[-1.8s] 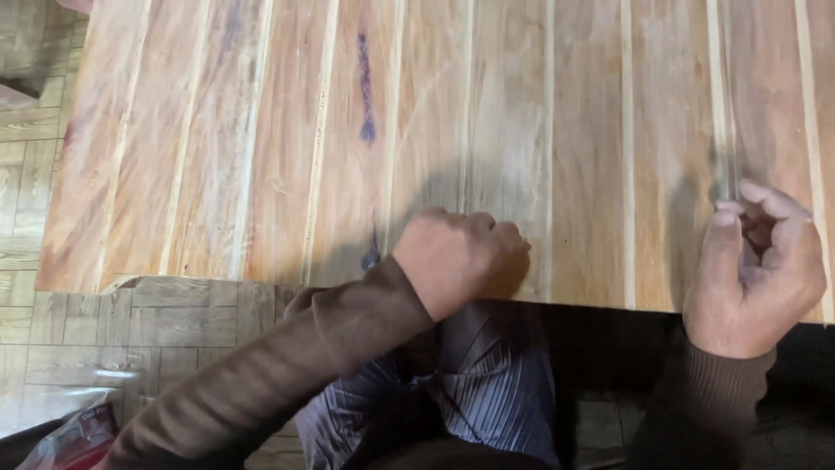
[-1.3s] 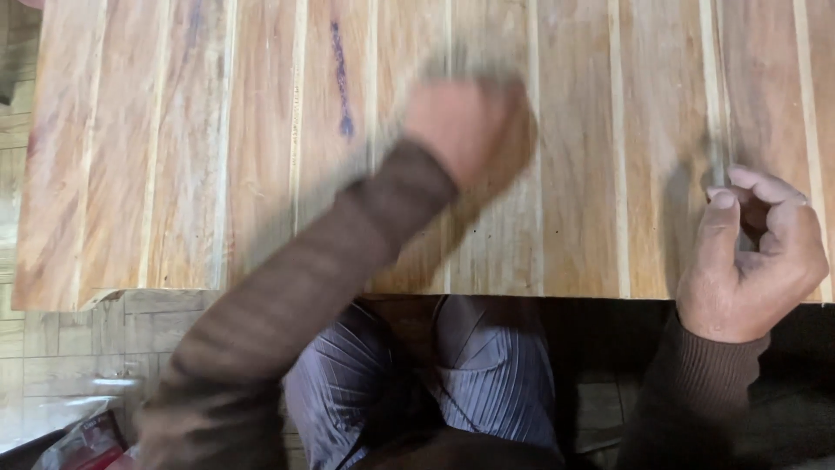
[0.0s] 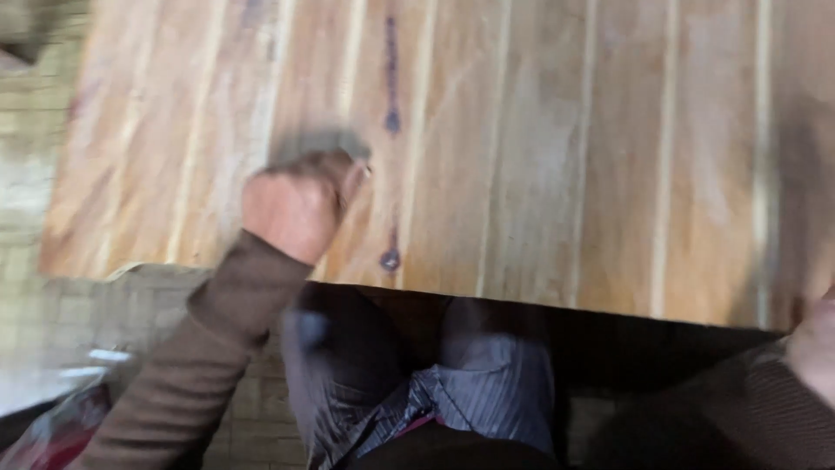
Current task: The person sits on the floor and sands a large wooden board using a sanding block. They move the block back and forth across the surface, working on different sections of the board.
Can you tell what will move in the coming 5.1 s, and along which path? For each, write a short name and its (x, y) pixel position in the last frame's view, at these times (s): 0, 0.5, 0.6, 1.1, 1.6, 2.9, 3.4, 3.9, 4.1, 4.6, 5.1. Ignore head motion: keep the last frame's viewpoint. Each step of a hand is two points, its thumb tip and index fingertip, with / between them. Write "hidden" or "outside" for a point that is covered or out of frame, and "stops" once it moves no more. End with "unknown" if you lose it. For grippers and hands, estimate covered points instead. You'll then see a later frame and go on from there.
left hand: (365, 170)/(340, 189) (387, 175)/(354, 193) (384, 213)/(348, 233) (360, 43)/(367, 49) (353, 242)/(351, 245) (344, 75)/(342, 102) (295, 254)/(313, 269) (341, 64)/(348, 75) (349, 13)/(363, 33) (276, 230)/(284, 254) (241, 183)/(263, 204)

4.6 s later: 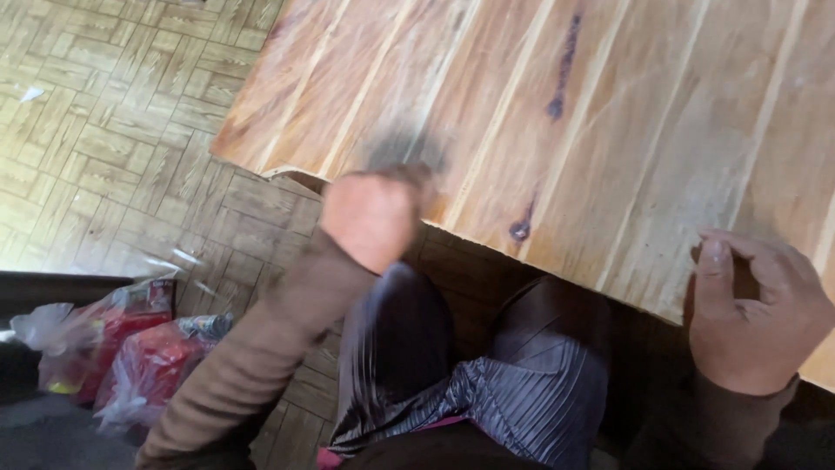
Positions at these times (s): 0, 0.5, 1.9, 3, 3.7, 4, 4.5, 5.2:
left hand: (424, 172)/(419, 196) (400, 123)/(409, 148) (451, 35)/(452, 49) (406, 26)/(406, 38) (258, 139)/(253, 183) (290, 88)/(293, 121) outside/(356, 5) (337, 27)/(348, 35)
right hand: (723, 238)/(710, 239) (734, 251)/(719, 249) (725, 246)/(712, 251) (744, 268)/(720, 279) (726, 249)/(730, 238) (631, 226)/(639, 213) (611, 209)/(619, 205) (625, 217)/(627, 220)

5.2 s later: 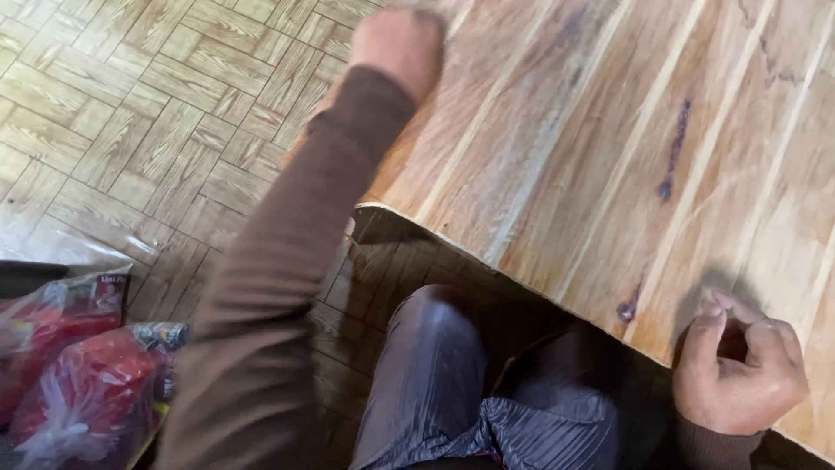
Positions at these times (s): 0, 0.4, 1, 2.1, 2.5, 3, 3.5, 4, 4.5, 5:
small folded sandpaper block: hidden hidden (318, 152) hidden hidden hidden hidden hidden hidden (491, 251)
left hand: (418, 44)/(425, 54) (386, 86)/(389, 106) (322, 121)/(288, 162) (393, 46)/(359, 78) (403, 29)/(380, 61) (419, 154)/(411, 157) (476, 68)/(469, 75) (427, 151)/(431, 175) (485, 47)/(485, 62) (506, 230)/(472, 231)
right hand: (721, 310)/(716, 309) (723, 311)/(716, 311) (623, 264)/(639, 251) (633, 281)/(659, 250) (630, 273)/(651, 253) (616, 278)/(643, 258) (624, 281)/(646, 258) (614, 288)/(625, 269) (614, 280)/(614, 269) (567, 329)/(594, 283)

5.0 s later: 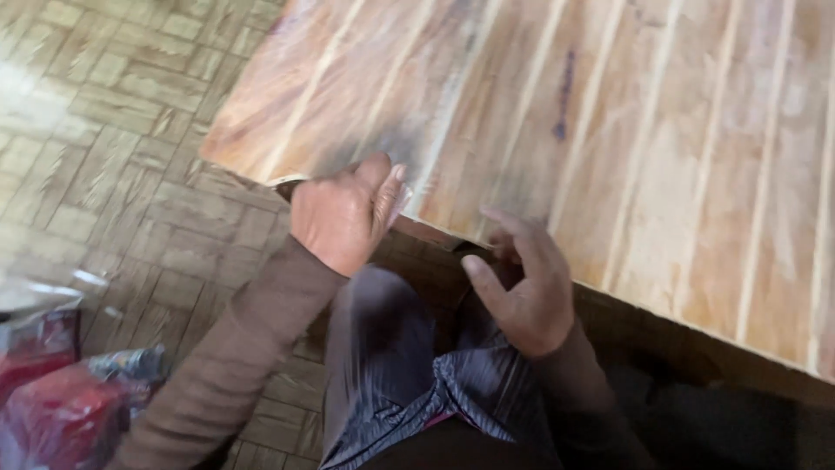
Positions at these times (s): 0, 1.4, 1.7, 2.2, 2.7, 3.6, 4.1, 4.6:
small folded sandpaper block: (401, 200) (730, 271) (752, 256) (748, 257) (745, 263) outside outside outside
left hand: (407, 176)/(383, 186) (444, 137)/(410, 117) (439, 137)/(408, 118) (431, 137)/(405, 129) (431, 137)/(414, 127) (425, 137)/(409, 127) (430, 141)/(417, 125) (426, 143)/(417, 120)
right hand: (469, 254)/(486, 210) (730, 289)/(752, 269) (771, 267)/(779, 245) (782, 268)/(756, 245) (731, 279)/(743, 240) outside outside outside

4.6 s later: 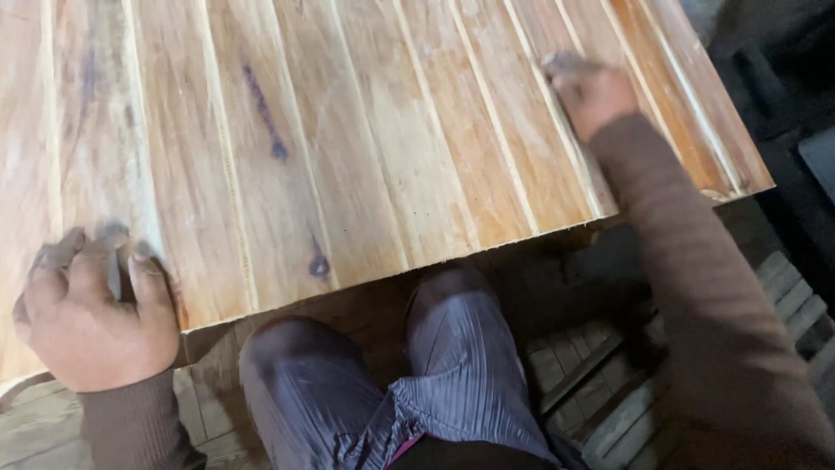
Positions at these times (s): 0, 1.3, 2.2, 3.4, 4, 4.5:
small folded sandpaper block: (558, 65) (530, 165) (496, 114) (476, 200) (467, 206) (451, 113)
right hand: (559, 76)/(545, 67) (536, 178)/(518, 161) (501, 129)/(482, 115) (488, 214)/(466, 194) (472, 228)/(454, 203) (454, 130)/(446, 110)

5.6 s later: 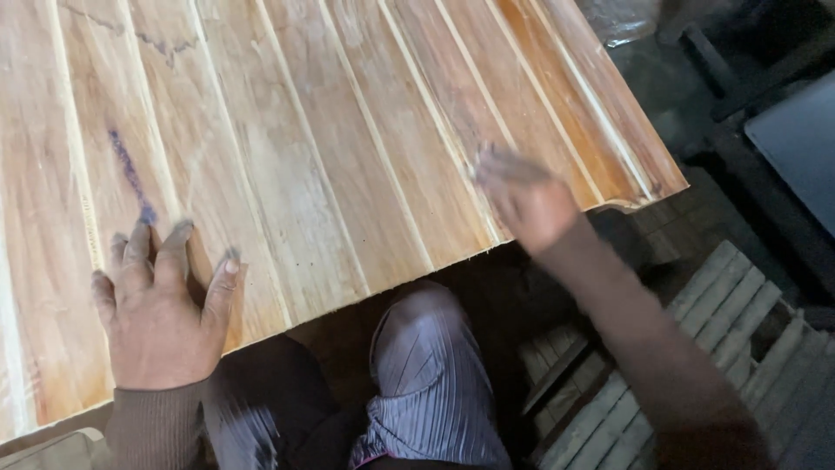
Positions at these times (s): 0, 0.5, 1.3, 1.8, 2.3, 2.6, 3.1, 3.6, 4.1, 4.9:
small folded sandpaper block: (480, 166) (580, 204) (534, 138) (540, 148) (503, 55) (535, 176) (479, 57) (622, 159) (531, 39) (534, 50)
left hand: (233, 267)/(182, 228) (236, 262)/(179, 226) (234, 262)/(183, 227) (233, 269)/(186, 230) (234, 275)/(188, 233) (236, 274)/(191, 231) (235, 269)/(189, 224) (241, 273)/(198, 227) stops
right hand: (490, 187)/(468, 171) (584, 219)/(573, 204) (541, 154)/(524, 143) (548, 172)/(535, 150) (503, 75)/(492, 63) (543, 198)/(529, 175) (488, 78)/(476, 67) (621, 186)/(610, 169) (536, 49)/(527, 43) (540, 63)/(529, 56)

